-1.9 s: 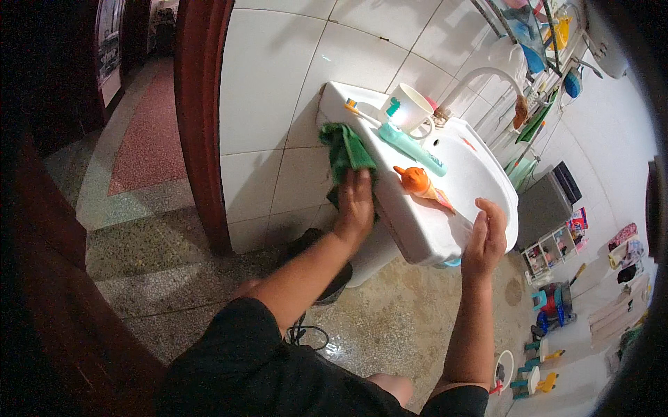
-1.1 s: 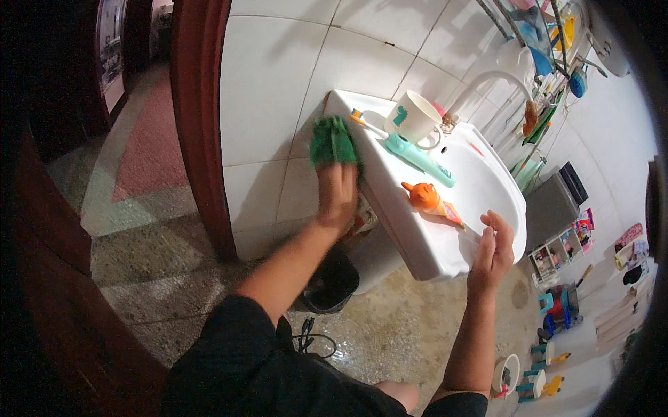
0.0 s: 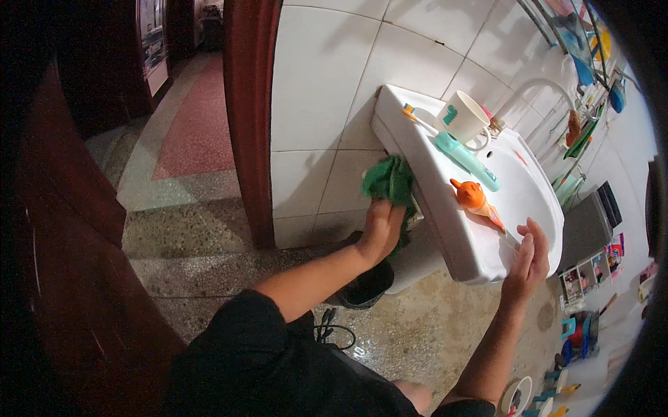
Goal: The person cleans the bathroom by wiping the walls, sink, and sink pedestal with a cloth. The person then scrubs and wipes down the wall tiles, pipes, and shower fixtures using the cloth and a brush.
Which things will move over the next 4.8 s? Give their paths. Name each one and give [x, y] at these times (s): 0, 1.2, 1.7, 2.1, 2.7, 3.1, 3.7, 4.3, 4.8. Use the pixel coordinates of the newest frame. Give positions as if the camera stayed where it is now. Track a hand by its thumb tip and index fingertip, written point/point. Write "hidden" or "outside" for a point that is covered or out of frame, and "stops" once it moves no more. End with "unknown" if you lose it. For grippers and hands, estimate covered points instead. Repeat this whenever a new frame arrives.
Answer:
green cleaning cloth: [389, 182] [389, 376] [544, 341] [548, 298] [542, 231] [544, 219] [524, 173] [516, 163] [563, 234]
left hand: [390, 192]/[405, 186] [409, 335]/[414, 343] [556, 375]/[542, 362] [548, 271]/[543, 258] [538, 247]/[529, 240] [534, 235]/[525, 228] [538, 236]/[534, 225] [537, 237]/[534, 227] [535, 232]/[529, 222]
right hand: [531, 238]/[529, 223] [505, 294]/[516, 272] [547, 358]/[529, 347] [563, 299]/[552, 285] [544, 232]/[539, 232] [542, 225]/[547, 219] [525, 182]/[525, 164] [521, 169]/[515, 162] [567, 229]/[557, 230]

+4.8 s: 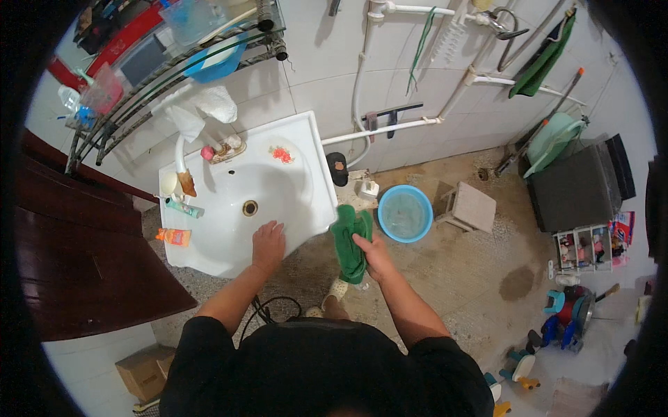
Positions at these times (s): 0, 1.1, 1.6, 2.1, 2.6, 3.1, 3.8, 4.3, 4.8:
green cleaning cloth: [352, 240] [362, 293] [417, 296] [426, 314] [406, 339] [376, 298] [396, 308] [457, 278] [483, 309]
left hand: [282, 235]/[281, 225] [325, 274]/[288, 235] [400, 308]/[399, 289] [390, 255]/[383, 247] [415, 313]/[432, 306] [313, 296]/[325, 281] [329, 283]/[337, 274] [455, 313]/[465, 287] [460, 310]/[477, 281]
right hand: [355, 236]/[352, 232] [423, 269]/[424, 269] [466, 254]/[462, 250] [493, 380]/[482, 359] [410, 261]/[382, 268] [485, 242]/[484, 242] [485, 277]/[490, 270] [462, 268]/[465, 264] [527, 269]/[530, 263]

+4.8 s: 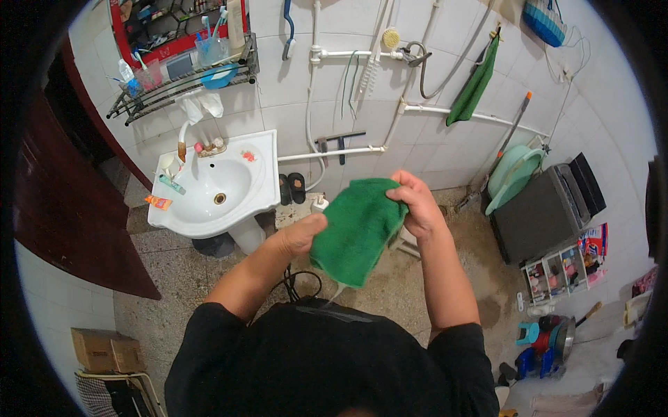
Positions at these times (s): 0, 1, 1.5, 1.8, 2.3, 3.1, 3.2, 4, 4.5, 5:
green cleaning cloth: [357, 229] [290, 108] [297, 82] [300, 84] [302, 84] [300, 91] [301, 77] [296, 85] [278, 95] [273, 117]
blue long-handled brush: [290, 24] [290, 24] [290, 24] [290, 24] [290, 24] [314, 17] [326, 14] [339, 13] stops
left hand: [327, 216]/[356, 214] [313, 118]/[303, 115] [323, 85]/[307, 78] [320, 91]/[308, 80] [318, 92]/[309, 84] [315, 100]/[308, 94] [317, 87]/[310, 81] [310, 91]/[305, 84] [297, 96]/[284, 90] [278, 111]/[266, 117]
right hand: [390, 192]/[392, 187] [392, 155]/[389, 157] [421, 153]/[418, 155] [420, 154]/[418, 159] [409, 131]/[407, 135] [316, 50]/[315, 44] [333, 44]/[332, 39] [346, 41]/[345, 38] [349, 39]/[347, 35] [339, 42]/[336, 39]

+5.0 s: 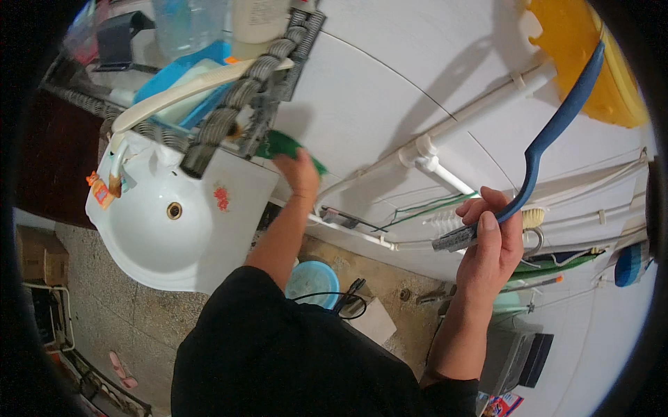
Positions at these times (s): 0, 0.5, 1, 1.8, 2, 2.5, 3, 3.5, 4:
green cleaning cloth: [287, 149] [314, 180] [303, 185] [293, 196] [309, 189] [351, 175] [386, 163] [374, 161] [368, 157]
blue long-handled brush: [540, 145] [538, 145] [553, 145] [532, 140] [524, 137] [473, 96] outside stops
white long-handled brush: [553, 191] [553, 191] [553, 191] [553, 191] [553, 191] [553, 191] [553, 191] [516, 188] [507, 182]
left hand: [298, 146]/[279, 141] [310, 166]/[299, 177] [294, 173]/[304, 173] [284, 180]/[294, 176] [308, 179]/[313, 180] [369, 197]/[364, 182] [409, 173]/[404, 162] [402, 170]/[392, 159] [389, 177]/[377, 164]
right hand: [485, 216]/[485, 191] [490, 211]/[486, 187] [493, 219]/[485, 188] [481, 208]/[471, 182] [483, 200]/[478, 181] [478, 233]/[486, 195] [481, 243]/[484, 227] [433, 202]/[430, 186] [414, 217]/[415, 200]

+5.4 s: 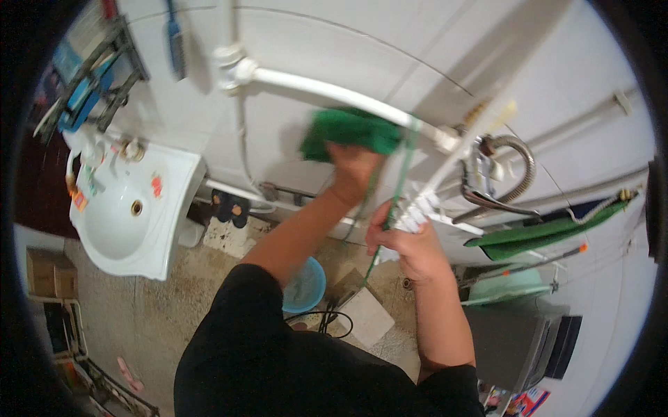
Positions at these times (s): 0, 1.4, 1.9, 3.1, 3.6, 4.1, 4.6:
green cleaning cloth: [350, 132] [271, 135] [295, 118] [398, 174] [397, 161] [378, 191] [269, 175]
white long-handled brush: [472, 136] [331, 140] [346, 147] [449, 156] [441, 156] [454, 167] [404, 178]
thin green cord: [400, 182] [382, 164] [381, 162] [421, 191] [419, 228] [412, 176] [395, 178]
left hand: [379, 149]/[377, 135] [300, 146]/[284, 135] [319, 136]/[319, 127] [389, 193]/[407, 184] [404, 187]/[422, 182] [394, 207]/[402, 198] [271, 164]/[256, 175]
right hand: [375, 236]/[379, 223] [374, 237]/[375, 219] [378, 234]/[384, 216] [366, 246]/[368, 230] [367, 246]/[367, 230] [370, 245]/[374, 227] [387, 252]/[392, 241]

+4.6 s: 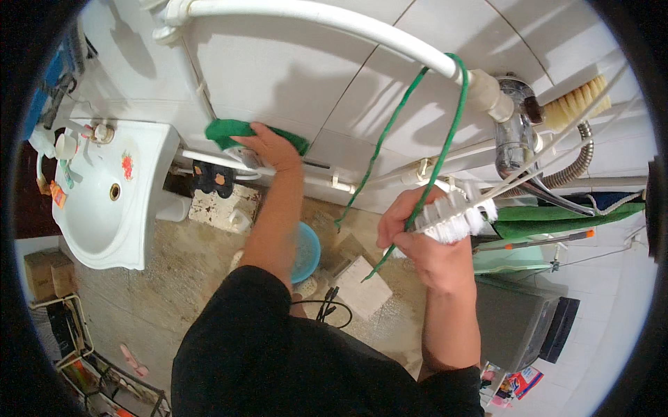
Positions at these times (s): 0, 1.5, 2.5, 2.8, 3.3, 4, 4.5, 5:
green cleaning cloth: [254, 137] [388, 182] [216, 201] [217, 203] [357, 101] [471, 91] [393, 171] hidden
white long-handled brush: [522, 174] [459, 178] hidden hidden hidden hidden hidden hidden
thin green cord: [444, 151] [323, 156] [283, 128] stops
left hand: [255, 123]/[239, 137] [380, 165]/[389, 163] [191, 191]/[216, 178] [185, 190]/[216, 174] [378, 166]/[393, 112] [461, 94]/[473, 90] [401, 139]/[412, 99] unknown
right hand: [396, 242]/[402, 229] [387, 244]/[397, 215] [429, 219]/[477, 195] [394, 164]/[448, 126] [277, 128]/[295, 93] [347, 217]/[347, 196] [378, 270]/[377, 256] [379, 280]/[377, 269]

